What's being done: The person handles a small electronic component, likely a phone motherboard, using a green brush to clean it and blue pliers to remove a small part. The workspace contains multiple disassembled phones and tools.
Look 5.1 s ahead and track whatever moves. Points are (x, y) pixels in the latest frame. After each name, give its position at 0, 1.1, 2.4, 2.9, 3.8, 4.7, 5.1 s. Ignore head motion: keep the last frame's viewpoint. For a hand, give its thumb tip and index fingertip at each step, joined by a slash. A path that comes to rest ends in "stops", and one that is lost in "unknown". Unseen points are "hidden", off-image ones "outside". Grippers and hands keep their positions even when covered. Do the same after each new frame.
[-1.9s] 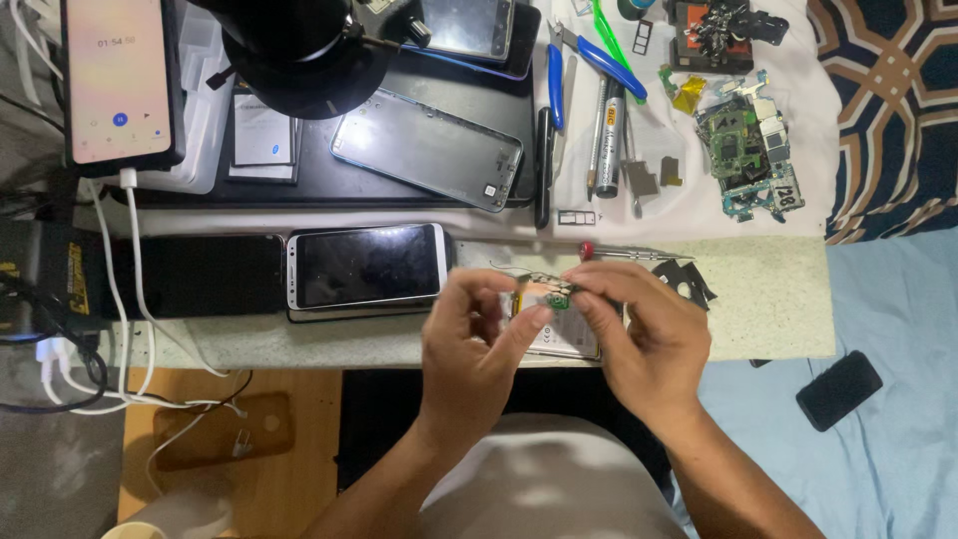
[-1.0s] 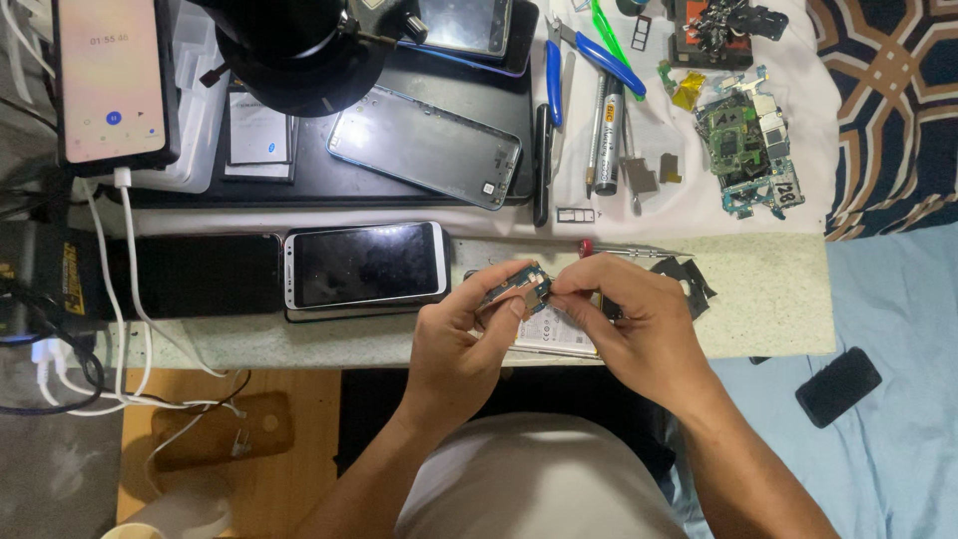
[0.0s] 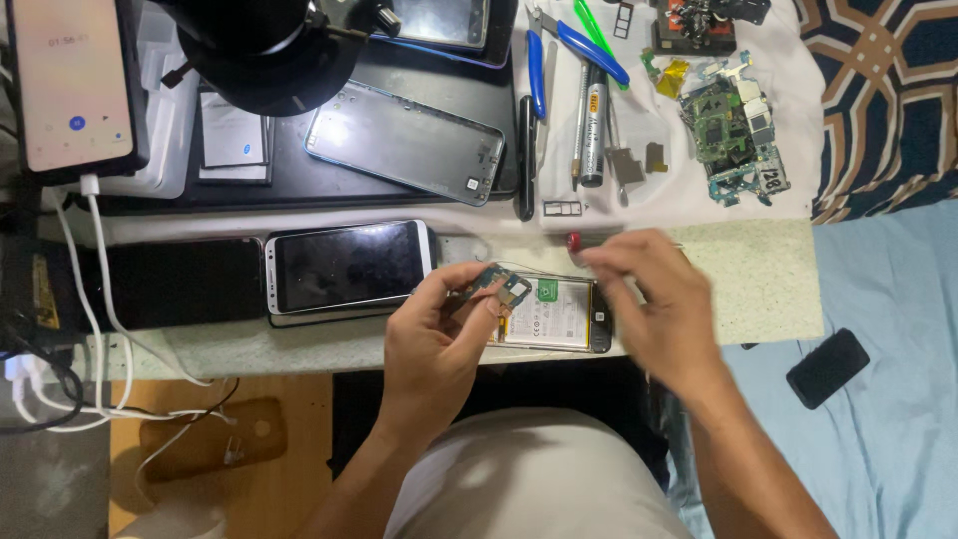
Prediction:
phone motherboard with copper foil: (491, 292) (493, 283) (491, 292) (496, 289) (499, 290) (518, 299) (517, 294)
small camera module with orange flex: (585, 258) (622, 264) stops
tiny silver camera module: hidden hidden hidden (512, 292) (515, 289) (580, 255) (633, 240)
left hand: (492, 299)/(491, 271) (494, 290)/(475, 245) (492, 294)/(471, 269) (502, 296)/(491, 271) (496, 290)/(481, 269) (513, 321)/(505, 331) (497, 318)/(511, 327)
right hand: (599, 271)/(590, 254) (639, 360)/(642, 338) (519, 304)/(521, 282) (521, 301)/(527, 290) (528, 293)/(530, 282) (594, 269)/(592, 252) (642, 250)/(644, 231)

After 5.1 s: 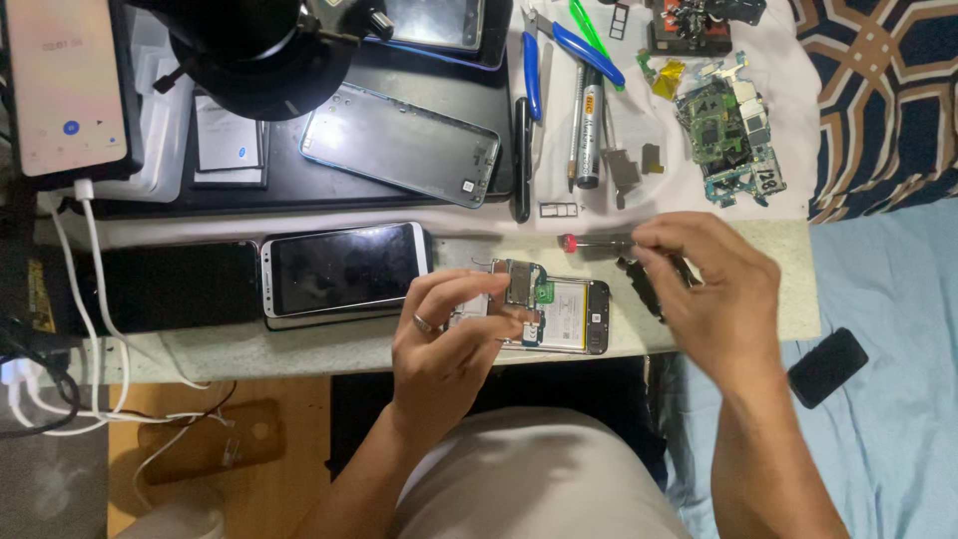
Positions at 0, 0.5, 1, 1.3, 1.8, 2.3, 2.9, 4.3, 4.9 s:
phone motherboard with copper foil: (516, 296) (500, 316) (499, 309) (490, 308) (505, 291) (501, 285) (516, 273) (505, 276) (496, 280)
small camera module with orange flex: (623, 265) (622, 263) (614, 268) (563, 212) (466, 104) (475, 113) stops
tiny silver camera module: (633, 243) hidden hidden hidden (460, 96) stops
left hand: (497, 320)/(510, 329) (521, 315)/(517, 295) (511, 310)/(507, 293) (508, 311)/(497, 285) (480, 293)/(480, 272) (467, 288)/(467, 259) (476, 292)/(476, 256) (488, 303)/(493, 272) (496, 300)/(484, 254)
right hand: (642, 252)/(644, 233) (623, 271)/(628, 258) (620, 276)/(625, 263) (542, 189)/(544, 178) (477, 93)/(468, 82) (525, 319)/(539, 249) (543, 312)/(546, 239) (545, 296)/(534, 268) (537, 300)/(524, 269)

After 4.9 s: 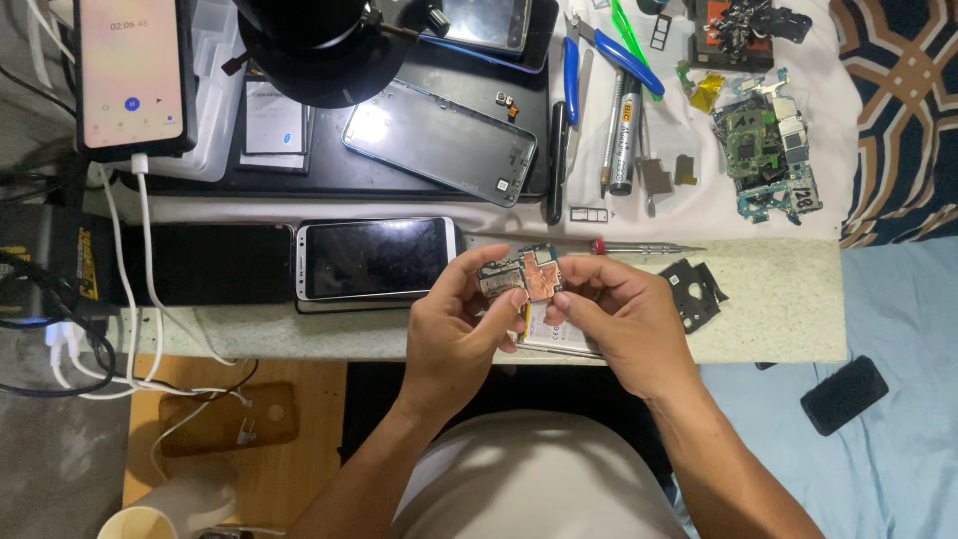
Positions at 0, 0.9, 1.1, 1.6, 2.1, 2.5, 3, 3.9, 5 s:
right hand: (560, 299)/(548, 268) (555, 304)/(546, 279) (554, 302)/(545, 277) (556, 301)/(546, 274) (556, 301)/(545, 272) (554, 298)/(547, 275) (548, 296)/(543, 270) (550, 300)/(541, 273) (540, 295)/(534, 267)

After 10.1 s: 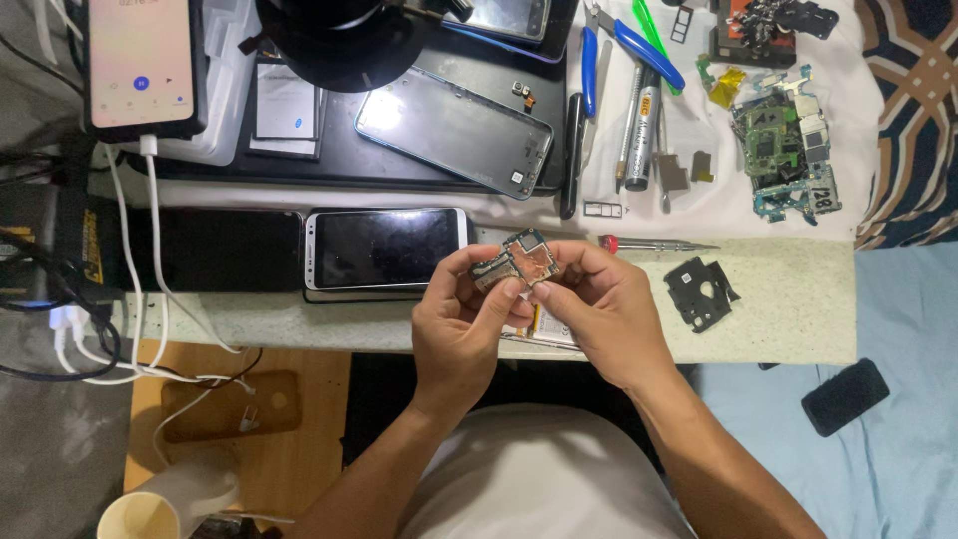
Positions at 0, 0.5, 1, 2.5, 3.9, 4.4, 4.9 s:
phone motherboard with copper foil: (516, 262) (520, 263) (526, 267) (539, 263) (538, 260) (558, 260) (565, 261)
left hand: (512, 284)/(501, 251) (516, 286)/(503, 251) (523, 286)/(505, 234) (524, 279)/(518, 254) (531, 283)/(512, 260) (537, 283)/(539, 265) (552, 286)/(557, 268)
right hand: (538, 288)/(530, 257) (541, 285)/(535, 259) (561, 291)/(556, 266) (558, 291)/(546, 265) (562, 291)/(556, 267) (561, 296)/(565, 239) (563, 298)/(571, 235)

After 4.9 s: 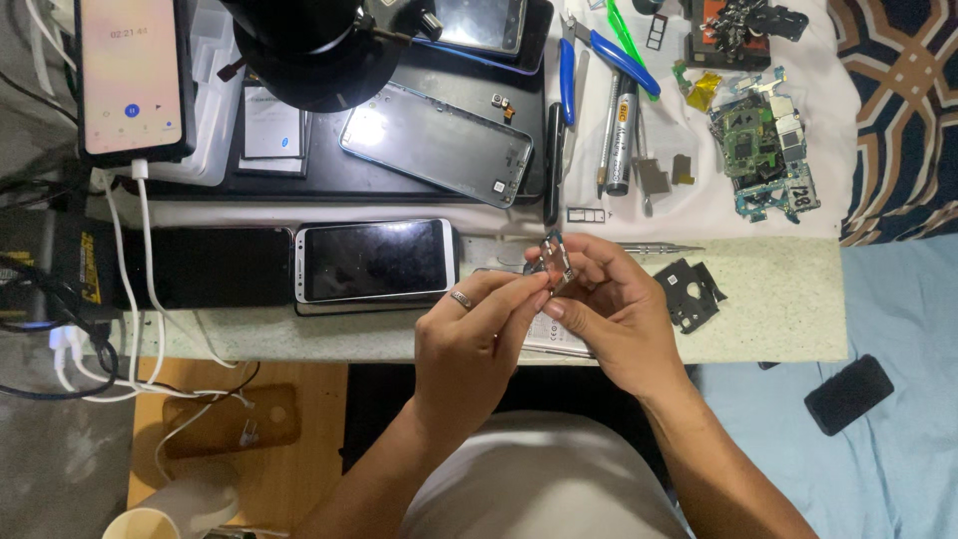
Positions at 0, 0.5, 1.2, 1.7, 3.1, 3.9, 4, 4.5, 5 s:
phone motherboard with copper foil: (551, 266) (546, 270) (538, 275) (540, 277) (534, 278) (541, 281) (541, 280) (543, 278) (551, 296)
left hand: (538, 292)/(541, 274) (536, 295)/(532, 284) (532, 298)/(531, 287) (533, 298)/(530, 288) (534, 277)/(530, 270) (517, 274)/(517, 277) (517, 274)/(517, 277) (539, 290)/(518, 252) (538, 306)/(539, 300)
right hand: (552, 303)/(557, 240) (548, 309)/(549, 249) (546, 316)/(538, 259) (546, 315)/(543, 256) (546, 306)/(530, 269) (551, 301)/(534, 282) (553, 300)/(538, 276) (548, 312)/(549, 271) (541, 333)/(539, 252)

